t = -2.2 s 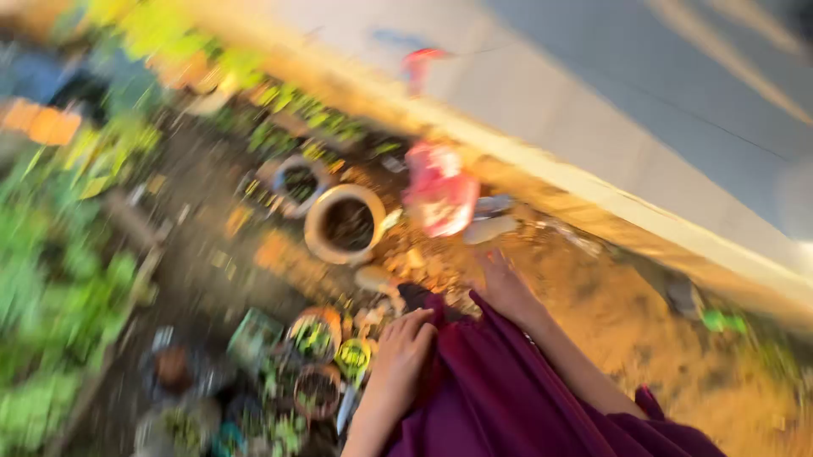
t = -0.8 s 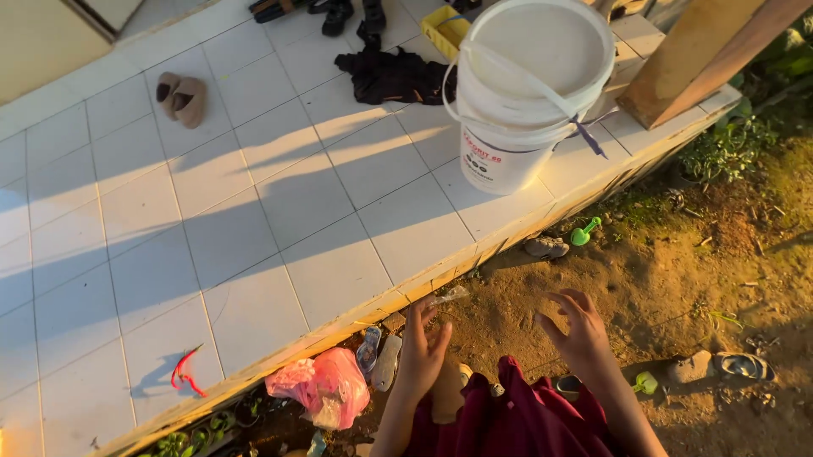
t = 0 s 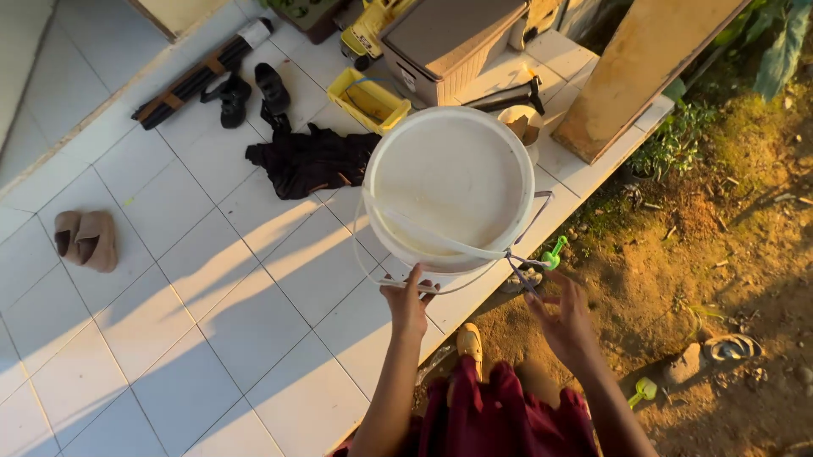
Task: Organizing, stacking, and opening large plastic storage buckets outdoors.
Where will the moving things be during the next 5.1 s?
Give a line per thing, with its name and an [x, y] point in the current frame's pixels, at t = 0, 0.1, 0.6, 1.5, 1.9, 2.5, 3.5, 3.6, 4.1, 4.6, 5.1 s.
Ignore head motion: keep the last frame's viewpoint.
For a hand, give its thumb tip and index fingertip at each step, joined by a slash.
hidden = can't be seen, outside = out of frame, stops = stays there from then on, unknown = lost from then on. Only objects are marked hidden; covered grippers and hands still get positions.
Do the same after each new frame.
white round bucket lid: [450, 184] [451, 181] [448, 193] [459, 194] [451, 209] [451, 230] [473, 226] [475, 226] [486, 224] [485, 226] [434, 248]
white bucket with white plastic handle: [447, 209] [449, 203] [446, 213] [460, 213] [455, 224] [448, 237] [459, 246] [458, 246] [468, 244] [462, 248] [437, 261]
white printed buckets with purple strap: [438, 254] [440, 246] [441, 238] [460, 234] [456, 243] [447, 256] [425, 300] [422, 299] [425, 291] [419, 295] [394, 304]
left hand: [419, 270]/[398, 276] [406, 268]/[384, 272] [414, 274]/[384, 274] [390, 267]/[378, 269] [368, 272]/[357, 276] [380, 292]/[382, 302] [393, 302]/[396, 315] [392, 304]/[395, 311] [393, 301]/[399, 297] [406, 323]/[387, 311] [402, 319]/[387, 322]
right hand: [531, 297]/[550, 271] [532, 265]/[548, 246] [501, 239]/[520, 198] [514, 249]/[527, 198] [515, 253]/[526, 200] [520, 248]/[526, 196] [533, 244]/[537, 201] [534, 243]/[541, 201] [541, 238]/[555, 205] [539, 240]/[554, 204] [514, 323]/[537, 343]

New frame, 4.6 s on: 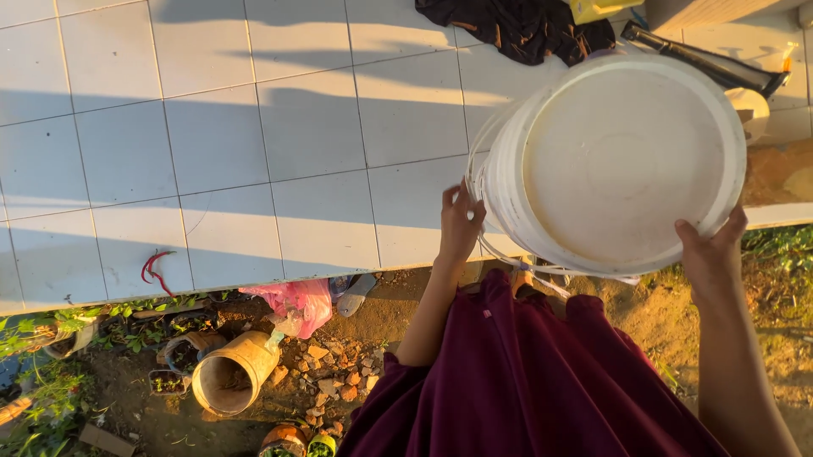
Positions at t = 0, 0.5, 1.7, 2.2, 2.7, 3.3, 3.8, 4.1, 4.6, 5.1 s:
white round bucket lid: [630, 165] [612, 165] [661, 179] stops
white bucket with white plastic handle: [600, 174] [588, 176] [624, 172] stops
left hand: [481, 204]/[470, 178] [493, 204]/[475, 195] [574, 199]/[548, 138] [613, 210]/[575, 131] [557, 323]/[567, 307] [583, 303]/[585, 289] [582, 287]/[580, 271] [569, 279]/[569, 267] [553, 276]/[555, 269] [602, 316]/[601, 276]
right hand: [678, 225]/[733, 203] [601, 290]/[607, 320] [584, 277]/[578, 277] [590, 305]/[586, 288] [590, 309]/[588, 296] [603, 303]/[594, 296] [595, 290]/[589, 278] [590, 258]/[588, 252] [610, 231]/[603, 233] [590, 284]/[607, 263]

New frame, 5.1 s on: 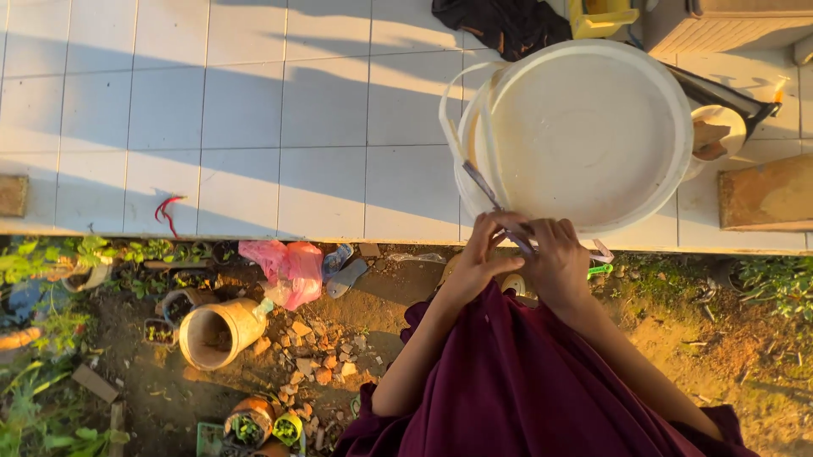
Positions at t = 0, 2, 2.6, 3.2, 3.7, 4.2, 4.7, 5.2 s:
white round bucket lid: [587, 140] hidden [660, 131] [692, 134] [633, 101] stops
white round bucket lid: hidden [553, 152] [537, 170] [591, 110] [551, 1] [602, 91] [633, 147] [644, 149]
white bucket with white plastic handle: [574, 150] [574, 150] [574, 150] [574, 150] [574, 150] [574, 150] [539, 154] [544, 152]
white printed buckets with purple strap: [476, 178] [476, 178] [476, 178] [476, 178] [476, 178] [476, 178] [541, 156] [542, 152]
left hand: [523, 265]/[524, 228] [488, 162]/[461, 135] [479, 181]/[458, 174] [492, 104]/[476, 104] [476, 59]/[443, 62] [533, 75]/[508, 60] [463, 161]/[445, 140] [461, 150]/[449, 144]

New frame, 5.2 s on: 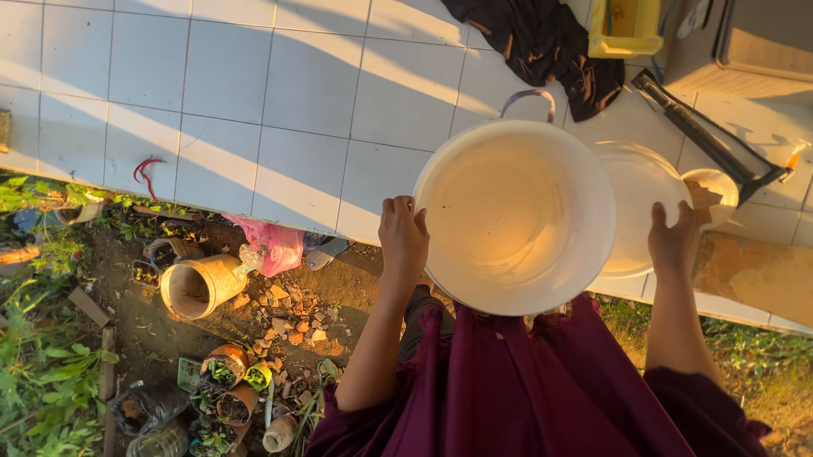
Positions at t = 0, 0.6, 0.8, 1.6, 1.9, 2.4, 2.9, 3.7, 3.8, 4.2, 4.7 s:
white round bucket lid: [635, 213] [600, 199] stops
white bucket with white plastic handle: [513, 217] [522, 235] [530, 257] [529, 286] [523, 293] [537, 304] [524, 311] [534, 306] [534, 305] [531, 305] [533, 319]
white printed buckets with purple strap: [506, 225] [487, 215] [472, 200] [466, 212] [469, 209] [477, 212] [468, 212] [482, 199] [484, 197] [481, 202] [484, 205]
left hand: [419, 210]/[409, 201] [417, 227]/[408, 221] [421, 265]/[409, 249] [427, 255]/[420, 238] [455, 202]/[451, 177] [467, 211]/[463, 194] [490, 222]/[478, 202] [501, 221]/[500, 202] [501, 220]/[499, 199] [501, 218]/[494, 200] [505, 233]/[503, 213]
right hand: [651, 212]/[678, 206] [595, 235]/[608, 229] [607, 256]/[620, 253] [519, 224]/[504, 203] [507, 242]/[494, 214] [529, 264]/[535, 213] [537, 249]/[527, 216] [548, 267]/[532, 228] [548, 267]/[532, 230] [534, 258]/[517, 216] [508, 280]/[483, 253]

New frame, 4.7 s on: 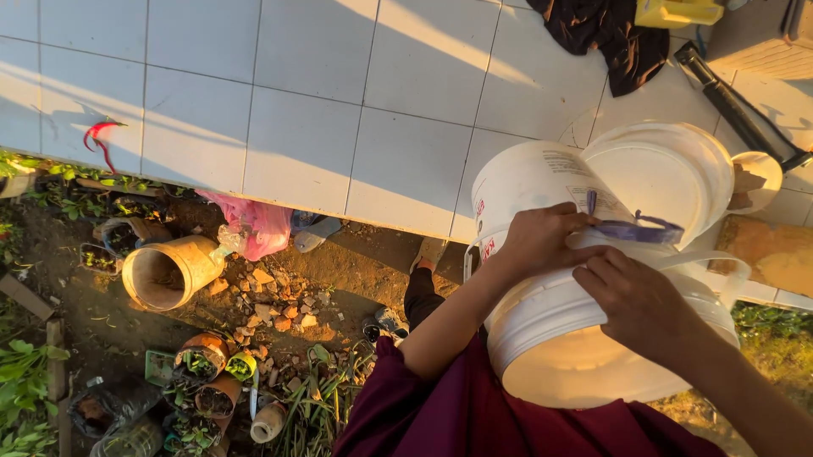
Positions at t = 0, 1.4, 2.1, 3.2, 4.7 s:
white bucket with white plastic handle: [607, 336] [556, 211] [611, 247] [687, 293] [547, 288]
white printed buckets with purple strap: [540, 203] [442, 160] [484, 165] [520, 230] [591, 185]
left hand: [601, 251]/[593, 225] [432, 213]/[422, 193] [517, 221]/[493, 198] [506, 272]/[480, 251] [452, 209]/[447, 200]
right hand: [612, 309]/[581, 277] [597, 134]/[615, 113] [551, 206]/[578, 179] [554, 314]/[575, 290] [633, 332]/[680, 271]

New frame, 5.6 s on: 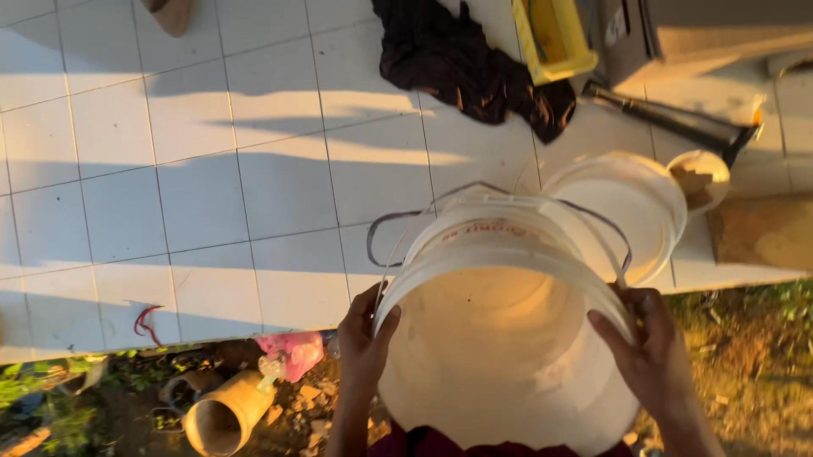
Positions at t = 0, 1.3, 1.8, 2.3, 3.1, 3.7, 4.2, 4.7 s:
white round bucket lid: [614, 226] [614, 226] [614, 226] [614, 226] [614, 226] [614, 226] [614, 226] [559, 207]
white bucket with white plastic handle: [502, 333] hidden hidden [548, 187] [418, 226] [406, 225] stops
white printed buckets with purple strap: [489, 216] [398, 173] [437, 173] [289, 211] [229, 236] stops
left hand: [397, 300]/[382, 277] [434, 224]/[409, 211] [402, 237]/[380, 215] [305, 280]/[277, 272] [345, 292]/[357, 286] [399, 308]/[368, 284] [393, 309]/[347, 302] [381, 322]/[329, 321]

